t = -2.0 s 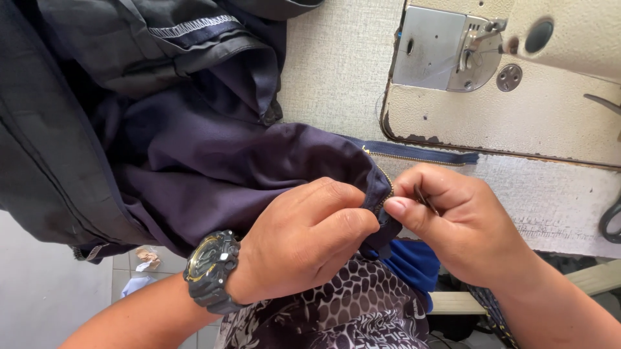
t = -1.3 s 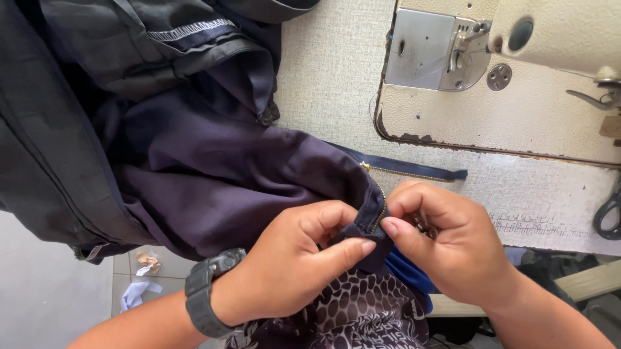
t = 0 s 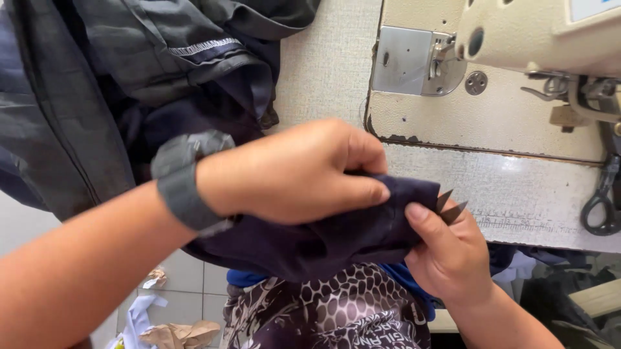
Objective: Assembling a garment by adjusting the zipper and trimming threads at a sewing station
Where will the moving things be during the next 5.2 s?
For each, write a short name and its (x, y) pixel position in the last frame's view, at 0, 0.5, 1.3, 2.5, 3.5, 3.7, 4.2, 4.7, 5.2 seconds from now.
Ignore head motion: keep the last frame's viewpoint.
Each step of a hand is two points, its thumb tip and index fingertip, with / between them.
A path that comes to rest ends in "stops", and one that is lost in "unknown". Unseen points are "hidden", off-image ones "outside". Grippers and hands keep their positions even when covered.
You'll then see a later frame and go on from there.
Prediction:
navy trousers with zipper and grey lining: (194, 121) (196, 120) (201, 139) (206, 72) (211, 104) (210, 103) (207, 102) (236, 182) (226, 117)
blue-handled thread snips: (448, 211) (444, 219) (532, 128) stops
left hand: (379, 196)/(365, 200) (389, 206)/(371, 208) (359, 268)/(353, 262) (400, 146)/(391, 138) (404, 180)/(392, 169) (401, 181)/(387, 173) (410, 157)/(397, 154) (376, 145)/(358, 124) (382, 202)/(405, 145)
right hand: (410, 210)/(394, 196) (399, 210)/(399, 200) (401, 275)/(377, 248) (391, 209)/(383, 191) (423, 98)/(455, 89) (451, 91)/(453, 104) (447, 151)/(447, 122) (424, 161)/(426, 154) (430, 151)/(449, 130)

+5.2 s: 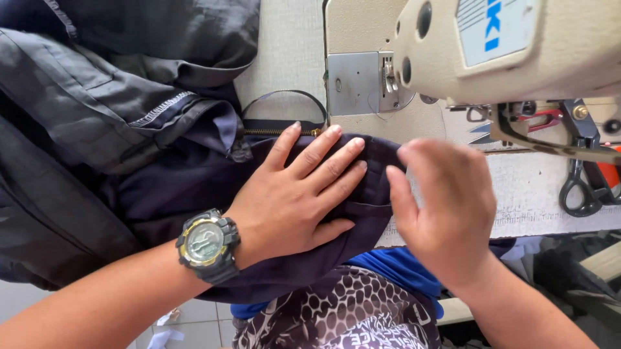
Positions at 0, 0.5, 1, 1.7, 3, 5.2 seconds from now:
navy trousers with zipper and grey lining: (184, 165) (180, 163) (188, 166) (214, 184) (200, 133) (221, 146)
left hand: (353, 220)/(365, 162) (333, 177)/(351, 143) (361, 211)/(369, 154) (274, 101)/(242, 107) (329, 194)/(368, 129) outside/(54, 7)
right hand: (389, 166)/(401, 144) (365, 193)/(382, 155) (374, 176)/(384, 139) (364, 195)/(379, 142) (395, 305)/(378, 301) (369, 170)/(386, 122)

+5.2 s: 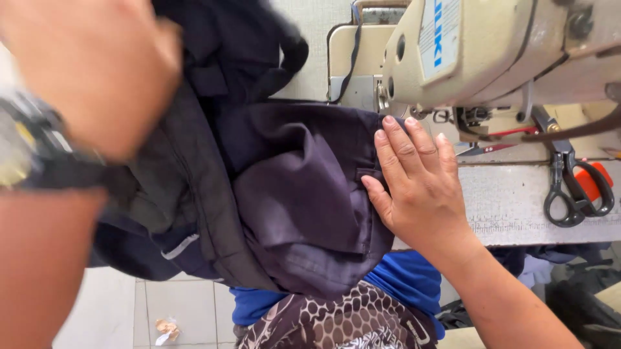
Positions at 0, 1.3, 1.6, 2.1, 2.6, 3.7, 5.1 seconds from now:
navy trousers with zipper and grey lining: (238, 150) (252, 171) (251, 190) (245, 220) (232, 228) (295, 195) (241, 110)
left hand: (160, 19)/(121, 40) (315, 119)/(301, 120) (320, 123)/(297, 122) (306, 159)/(283, 148) (300, 174)/(280, 171) (293, 128)/(276, 139) (305, 181)/(312, 149)
right hand: (365, 177)/(379, 136) (370, 181)/(376, 143) (367, 184)/(376, 147) (344, 167)/(343, 149) (322, 176)/(330, 172) (353, 178)/(332, 148) (391, 128)/(389, 124)

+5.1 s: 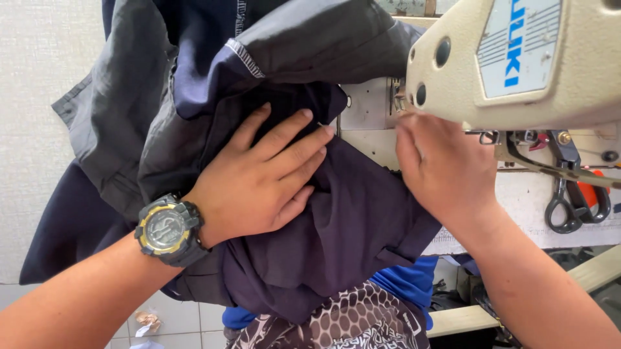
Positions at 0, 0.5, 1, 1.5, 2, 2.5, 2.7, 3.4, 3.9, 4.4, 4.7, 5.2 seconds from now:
navy trousers with zipper and grey lining: (243, 107) (243, 143) (243, 141) (264, 137) (260, 130) (249, 117) (273, 198) (313, 152) (252, 116) (263, 140) (268, 136) (257, 137)
left hand: (315, 189)/(322, 153) (337, 206)/(344, 165) (337, 170)/(355, 148) (356, 169)/(337, 178) (373, 166)/(392, 159) (349, 165)/(332, 165) (368, 165)/(345, 159) (330, 168)/(315, 83) (359, 152)/(355, 163) (359, 203)/(380, 150) (354, 208)/(377, 160) (361, 203)/(383, 140)
right hand: (405, 130)/(401, 124) (359, 189)/(357, 175) (395, 196)/(403, 168) (422, 212)/(428, 229) (401, 201)/(406, 180) (411, 198)/(409, 198) (429, 196)/(431, 182) (378, 188)/(382, 158) (377, 182)/(387, 151) (395, 181)/(393, 149) (388, 189)/(390, 153) (393, 177)/(395, 146)

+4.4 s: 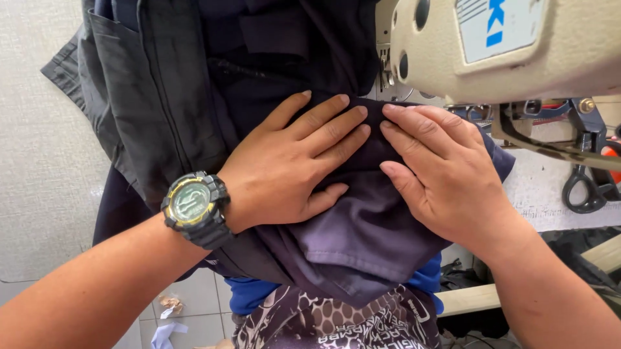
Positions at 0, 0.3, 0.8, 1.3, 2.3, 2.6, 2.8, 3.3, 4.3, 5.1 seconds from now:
navy trousers with zipper and grey lining: (238, 126) (242, 121) (232, 123) (229, 104) (230, 109) (232, 109) (230, 110) (227, 111) (238, 114) (251, 96)
left hand: (347, 188)/(367, 130) (342, 194)/(363, 141) (350, 188)/(370, 118) (354, 168)/(383, 98) (358, 170)/(382, 100) (358, 169)/(383, 100) (358, 170)/(384, 102) (353, 172)/(378, 102) (363, 179)/(389, 91) (369, 181)/(380, 99)
right hand: (386, 162)/(382, 127) (379, 172)/(379, 132) (384, 159)/(385, 123) (391, 145)/(400, 106) (394, 145)/(402, 107) (485, 103)/(434, 84) (417, 98)/(446, 64) (498, 108)/(444, 105) (522, 87)/(422, 89) (425, 130)/(440, 153)

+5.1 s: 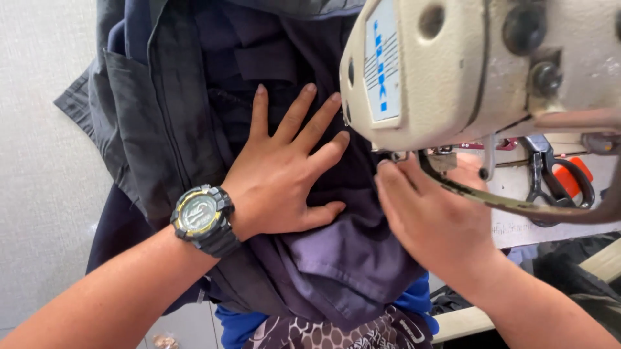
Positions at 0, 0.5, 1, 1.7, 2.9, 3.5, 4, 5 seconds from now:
navy trousers with zipper and grey lining: (228, 141) (222, 149) (225, 154) (219, 153) (220, 154) (222, 153) (222, 154) (237, 172)
left hand: (342, 210)/(345, 136) (336, 218)/(333, 163) (324, 154)/(318, 170) (319, 158)/(308, 170) (330, 159)/(314, 169) (333, 161)/(316, 165) (333, 160)/(318, 165) (340, 217)/(343, 177)
right hand: (385, 163)/(400, 182) (372, 210)/(366, 206) (357, 223)/(359, 220) (344, 162)/(348, 165) (351, 157)/(339, 156) (352, 182)/(344, 164) (349, 169)/(341, 154) (368, 182)/(356, 168)

